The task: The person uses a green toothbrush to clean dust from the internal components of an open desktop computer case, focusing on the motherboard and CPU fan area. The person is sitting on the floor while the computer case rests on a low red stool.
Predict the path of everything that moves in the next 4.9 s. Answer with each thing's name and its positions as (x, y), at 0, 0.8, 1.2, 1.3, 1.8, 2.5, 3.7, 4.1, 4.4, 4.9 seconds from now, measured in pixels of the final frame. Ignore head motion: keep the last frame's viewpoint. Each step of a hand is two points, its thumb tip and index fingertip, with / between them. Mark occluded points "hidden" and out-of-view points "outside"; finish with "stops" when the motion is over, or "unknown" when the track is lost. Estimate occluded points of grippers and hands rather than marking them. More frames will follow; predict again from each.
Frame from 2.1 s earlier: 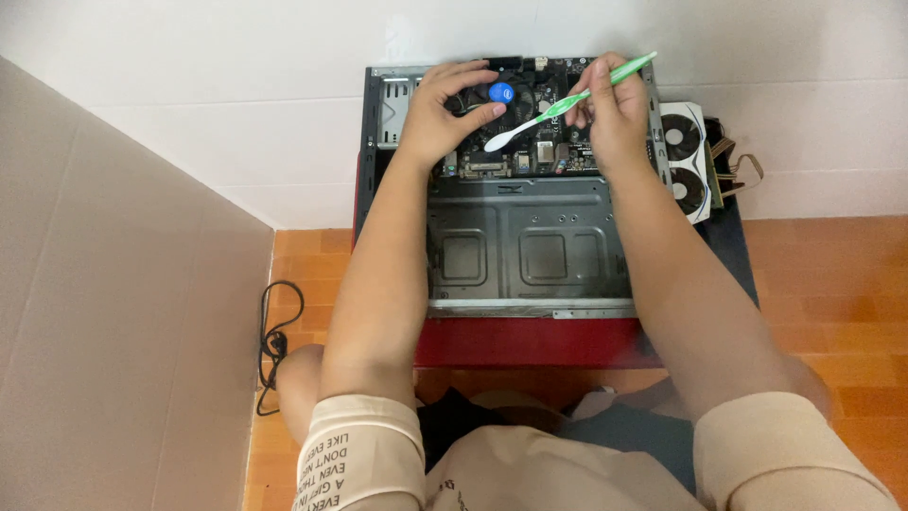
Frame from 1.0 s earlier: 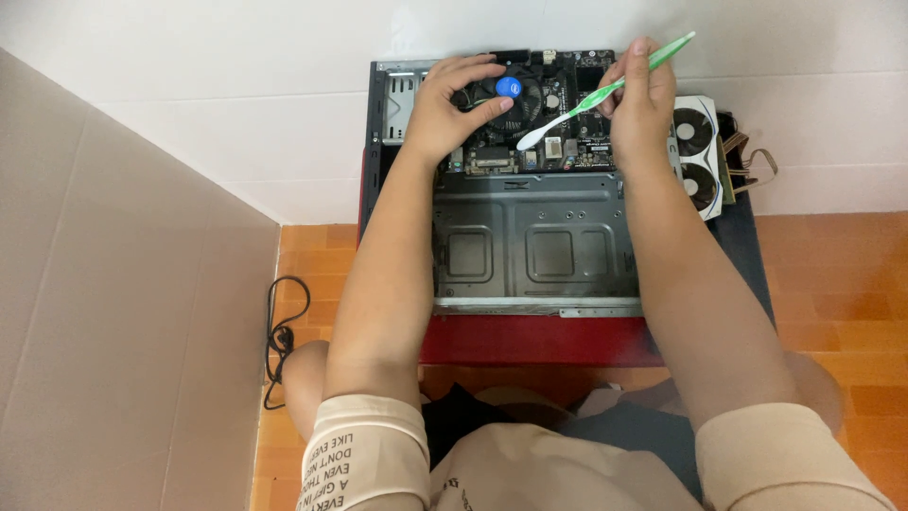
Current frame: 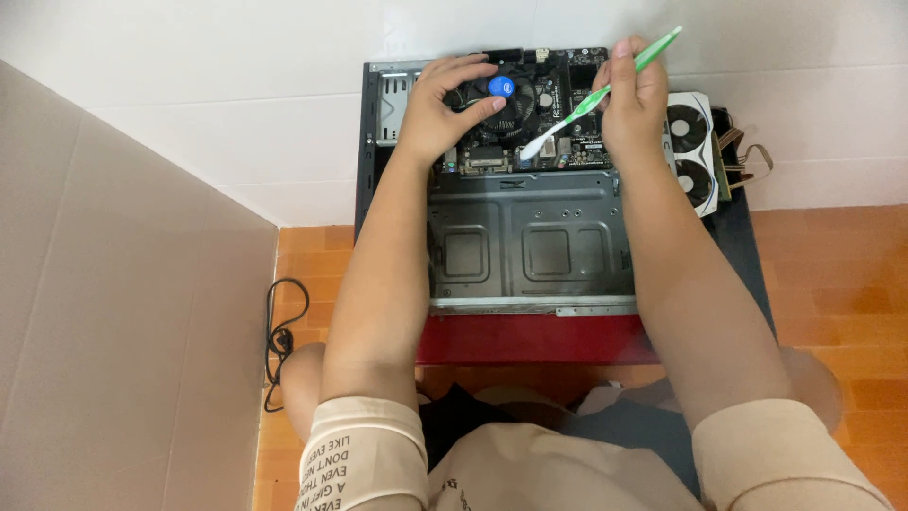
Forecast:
green and white toothbrush: (602, 94) (624, 70) (626, 81) (629, 75) (638, 77) (669, 72) (660, 69) (655, 64) (633, 73) (644, 71)
right hand: (619, 45)/(605, 79) (647, 34)/(628, 60) (641, 40)/(631, 71) (645, 39)/(631, 70) (657, 36)/(641, 70) (711, 31)/(671, 58) (692, 30)/(653, 69) (688, 35)/(651, 61) (655, 40)/(625, 75) (677, 34)/(644, 69)

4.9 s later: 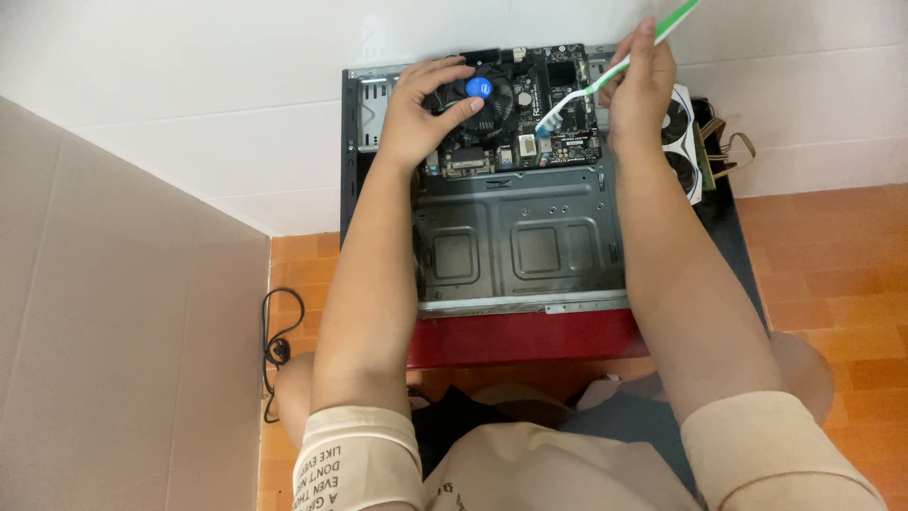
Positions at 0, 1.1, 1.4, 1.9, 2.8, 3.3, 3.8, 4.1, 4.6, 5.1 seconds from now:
green and white toothbrush: (620, 65) (616, 62) (603, 66) (612, 63) (615, 55) (614, 57) (595, 57) (610, 51) (608, 51) (598, 46)
right hand: (650, 28)/(620, 64) (652, 31)/(618, 49) (630, 35)/(603, 59) (617, 37)/(616, 46) (618, 34)/(612, 45) (619, 33)/(613, 51) (594, 41)/(586, 54) (619, 32)/(600, 49) (628, 31)/(602, 50) (605, 38)/(592, 40)

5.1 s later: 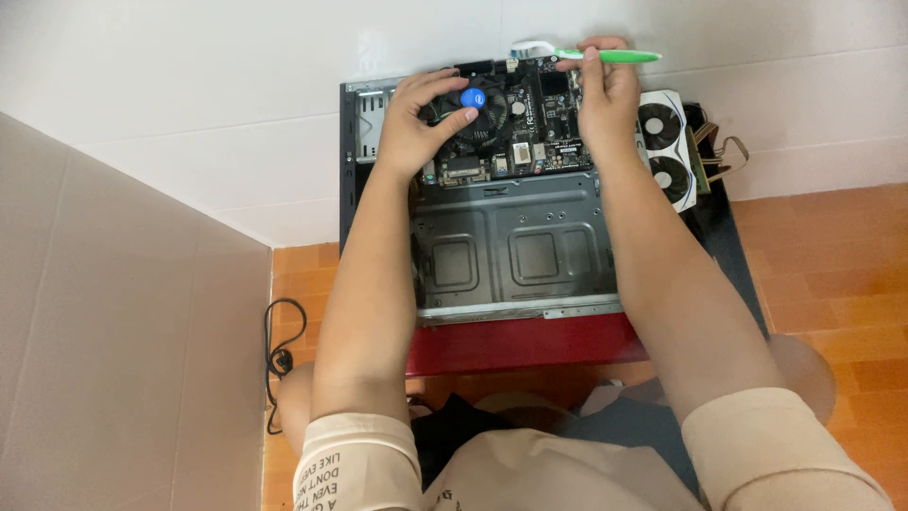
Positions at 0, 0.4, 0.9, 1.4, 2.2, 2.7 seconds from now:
green and white toothbrush: (586, 55) (580, 57) (582, 60) (570, 58) (583, 50) (617, 47)
right hand: (593, 48)/(580, 50) (577, 54)/(569, 59) (583, 60)/(574, 58) (587, 42)/(572, 52) (600, 37)/(594, 44) (637, 32)/(624, 42)

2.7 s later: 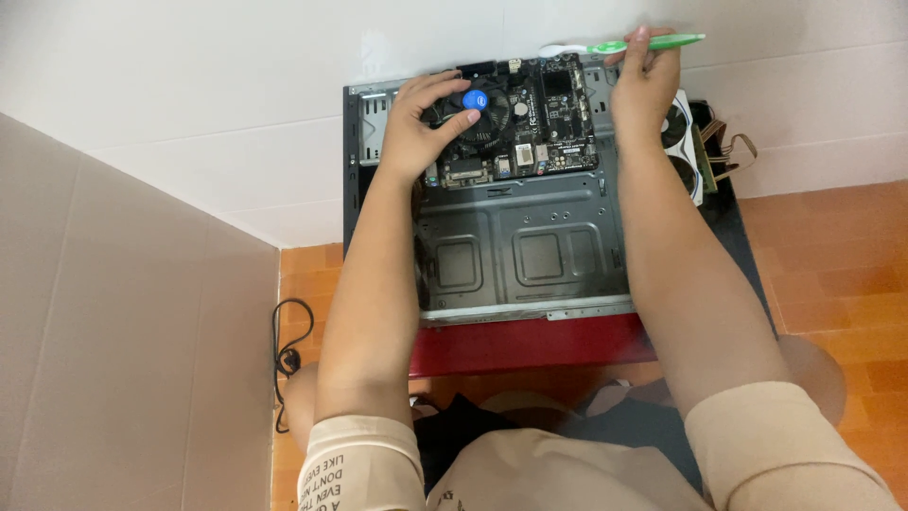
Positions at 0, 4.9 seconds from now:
green and white toothbrush: (621, 45) (630, 70)
left hand: (477, 116)/(470, 85) outside
right hand: (642, 30)/(628, 40) (682, 35)/(641, 56)

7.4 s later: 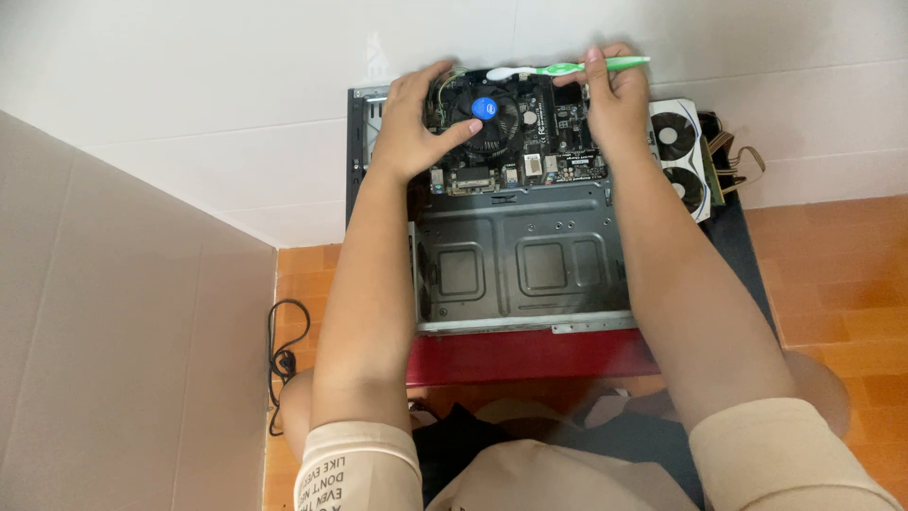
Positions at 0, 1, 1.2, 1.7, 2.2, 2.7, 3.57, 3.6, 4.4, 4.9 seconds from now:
green and white toothbrush: (569, 68) (571, 61) (565, 57) (555, 57) (590, 52) (596, 51) (610, 46) (608, 46) (584, 59) (596, 54)
right hand: (592, 48)/(584, 68) (590, 33)/(596, 57) (584, 32)/(586, 56) (574, 32)/(576, 56) (628, 18)/(612, 38) (631, 19)/(618, 41) (650, 17)/(632, 36) (653, 16)/(636, 35) (613, 25)/(605, 47) (630, 20)/(620, 44)

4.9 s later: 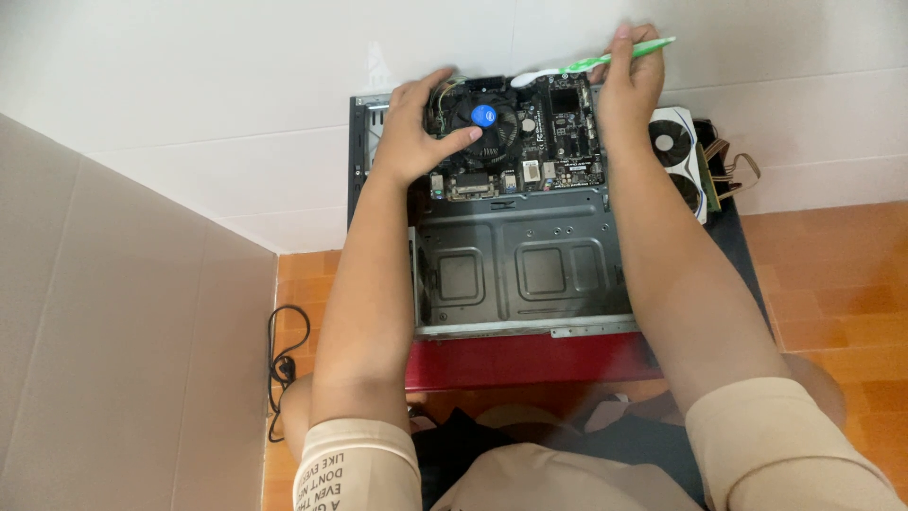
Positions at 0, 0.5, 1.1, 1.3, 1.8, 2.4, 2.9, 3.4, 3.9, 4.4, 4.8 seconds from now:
green and white toothbrush: (593, 61) (606, 78) (597, 77) (600, 81) (604, 91) (591, 95) (586, 101) (601, 102) (596, 103) (597, 99) (602, 96)
left hand: (477, 134)/(452, 71) (476, 133)/(455, 72) (478, 140)/(459, 74) (476, 138)/(463, 83) (480, 150)/(463, 91) stops
right hand: (626, 28)/(616, 51) (652, 28)/(628, 58) (647, 30)/(620, 60) (651, 35)/(623, 65) (657, 53)/(628, 78) (629, 57)/(611, 79) (616, 64)/(600, 90) (640, 60)/(617, 89) (632, 58)/(613, 87) (636, 57)/(615, 88) (643, 52)/(622, 84)

